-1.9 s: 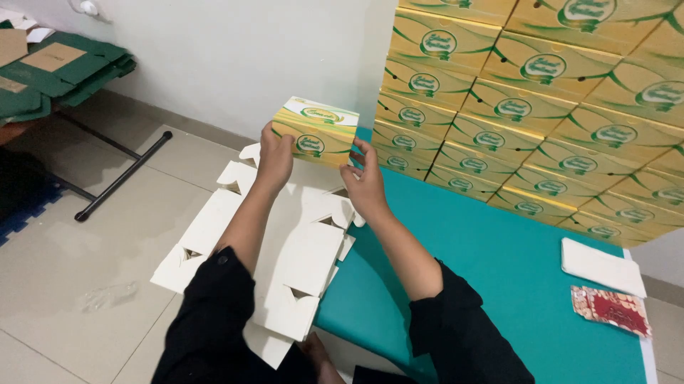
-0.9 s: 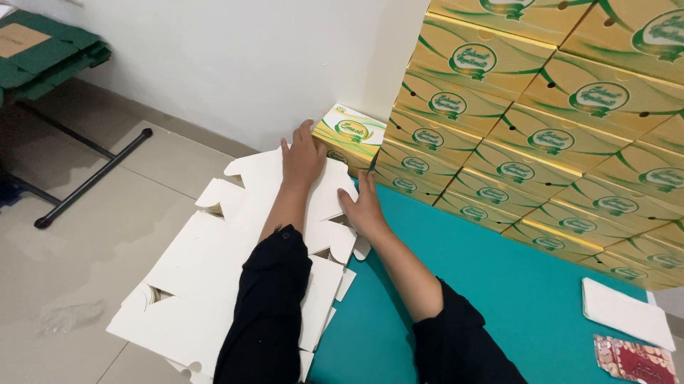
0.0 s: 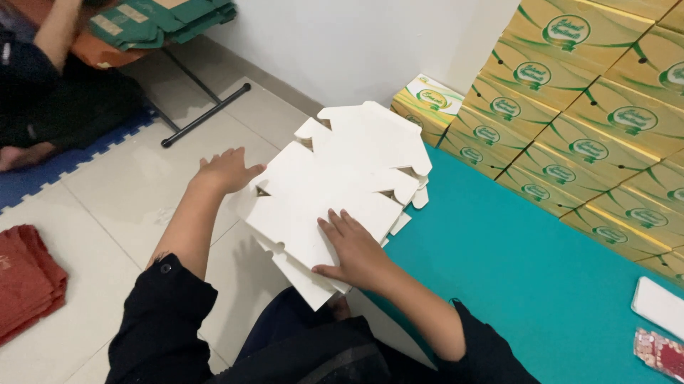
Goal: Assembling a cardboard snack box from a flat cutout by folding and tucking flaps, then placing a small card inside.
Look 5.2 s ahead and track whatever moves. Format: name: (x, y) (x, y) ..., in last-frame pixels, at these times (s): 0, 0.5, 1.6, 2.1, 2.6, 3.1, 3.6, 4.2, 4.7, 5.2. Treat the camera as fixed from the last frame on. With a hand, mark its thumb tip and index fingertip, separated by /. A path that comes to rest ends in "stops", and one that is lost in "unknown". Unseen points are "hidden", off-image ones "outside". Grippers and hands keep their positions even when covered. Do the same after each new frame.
flat cardboard box cutout: (337, 187) (323, 200) (521, 307) (587, 376) (576, 370) outside (600, 364) (604, 366) outside outside
flat cardboard box cutout: hidden hidden (353, 220) (380, 225) (365, 213) (378, 221) stops
left hand: (262, 165)/(241, 152) (251, 200)/(238, 188) (386, 336)/(371, 254) (328, 287)/(343, 255) (353, 271)/(360, 236) outside (487, 357)/(519, 340) outside/(509, 381) outside/(530, 377) outside
right hand: (315, 271)/(321, 222) (302, 273)/(313, 232) (501, 377)/(482, 335) outside outside outside outside/(569, 380) outside/(518, 382) outside outside

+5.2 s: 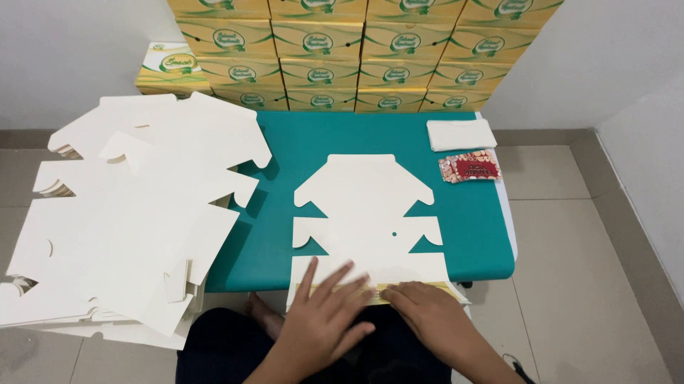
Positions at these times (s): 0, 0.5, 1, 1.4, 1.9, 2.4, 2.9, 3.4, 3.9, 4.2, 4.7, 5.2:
flat cardboard box cutout: (368, 235) (373, 216) (368, 213) (374, 213) (373, 212) (382, 218) (403, 214) (387, 202) (382, 202) stops
left hand: (375, 326)/(373, 289) (393, 292)/(375, 245) (388, 301)/(368, 246) (376, 298)/(362, 244) (336, 248)/(292, 219) (311, 263)/(305, 249) (323, 249)/(316, 228) (328, 214)/(314, 204) (392, 300)/(374, 250) (388, 296)/(368, 253) (381, 296)/(367, 256) (351, 288)/(334, 259)
right hand: (394, 313)/(388, 294) (388, 212)/(379, 193) (419, 263)/(424, 248) (400, 265)/(396, 254) (426, 251)/(441, 246) (433, 269)/(459, 250) (469, 244)/(489, 229) (441, 216)/(466, 203) (438, 218)/(463, 198) (385, 271)/(379, 255) (395, 266)/(391, 257) (443, 263)/(437, 260)

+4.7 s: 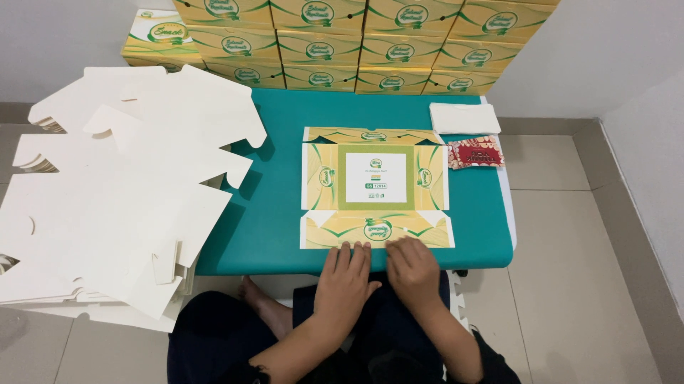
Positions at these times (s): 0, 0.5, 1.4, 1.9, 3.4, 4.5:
flat cardboard box cutout: (375, 189) (377, 188) (446, 145) (366, 222) (366, 216) (369, 210)
left hand: (376, 283)/(363, 242) (346, 274)/(329, 245) (300, 260)/(292, 234) (264, 262)/(268, 243) (285, 288)/(278, 254) (319, 300)/(306, 249)
right hand: (391, 252)/(387, 243) (440, 251)/(434, 247) (493, 233)/(493, 209) (355, 282)/(344, 254) (290, 296)/(285, 268) (356, 244)/(373, 212)

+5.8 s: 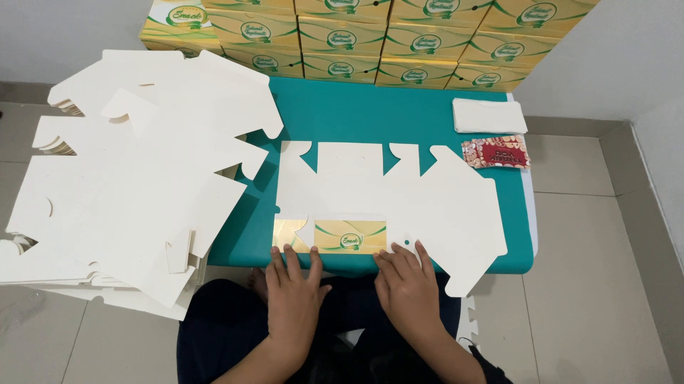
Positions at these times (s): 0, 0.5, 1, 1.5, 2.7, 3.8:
left hand: (328, 287)/(309, 248) (374, 295)/(342, 259) (380, 285)/(363, 238) (390, 295)/(391, 248) (430, 313)/(411, 256) (439, 294)/(443, 249)
right hand: (381, 274)/(378, 256) (377, 304)/(377, 264) (416, 301)/(407, 261) (412, 247)/(435, 217) (408, 286)/(414, 251) (469, 249)/(474, 233)

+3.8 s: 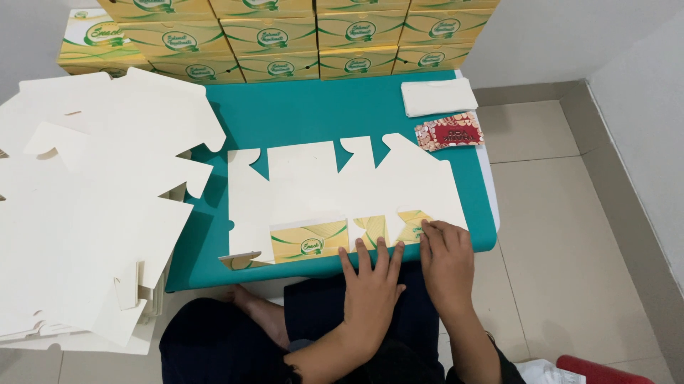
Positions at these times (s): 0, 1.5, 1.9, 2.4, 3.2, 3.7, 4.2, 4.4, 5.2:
flat cardboard box cutout: (344, 203) (344, 198) (345, 198) (339, 204) (345, 177) (347, 175) (349, 175) (349, 175) (312, 260)
left hand: (402, 287)/(399, 242) (404, 283)/(397, 237) (402, 297)/(393, 248) (361, 301)/(342, 254) (304, 285)/(305, 273) (306, 279)/(303, 279) (309, 277)/(304, 281) (309, 278)/(305, 280) (213, 318)/(196, 323)
right hand: (423, 238)/(426, 222) (429, 238)/(424, 230) (471, 219)/(463, 197) (445, 282)/(440, 271) (325, 284)/(326, 275) (347, 276)/(339, 269) (389, 268)/(388, 266) (390, 266)/(390, 267) (333, 337)/(316, 322)

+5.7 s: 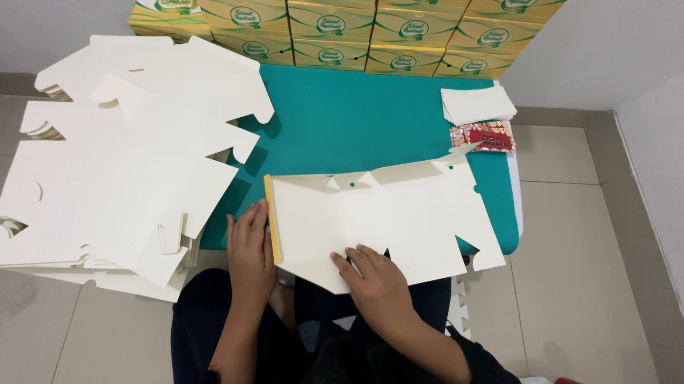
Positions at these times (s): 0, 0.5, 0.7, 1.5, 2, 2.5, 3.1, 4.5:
flat cardboard box cutout: (379, 222) (378, 209) (378, 210) (377, 205) (378, 208) (381, 207) (381, 204) (377, 208)
left hand: (271, 228)/(266, 202) (274, 235)/(271, 218) (271, 230)/(266, 219) (275, 234)/(271, 225) (282, 237)/(272, 232) (287, 246)/(270, 224) (356, 275)/(339, 225) (345, 271)/(335, 230)
right hand: (345, 274)/(336, 253) (328, 235)/(323, 218) (322, 244)/(328, 214) (295, 256)/(297, 230) (318, 259)/(319, 235) (358, 269)/(350, 239) (365, 228)/(370, 208) (371, 263)/(358, 233)

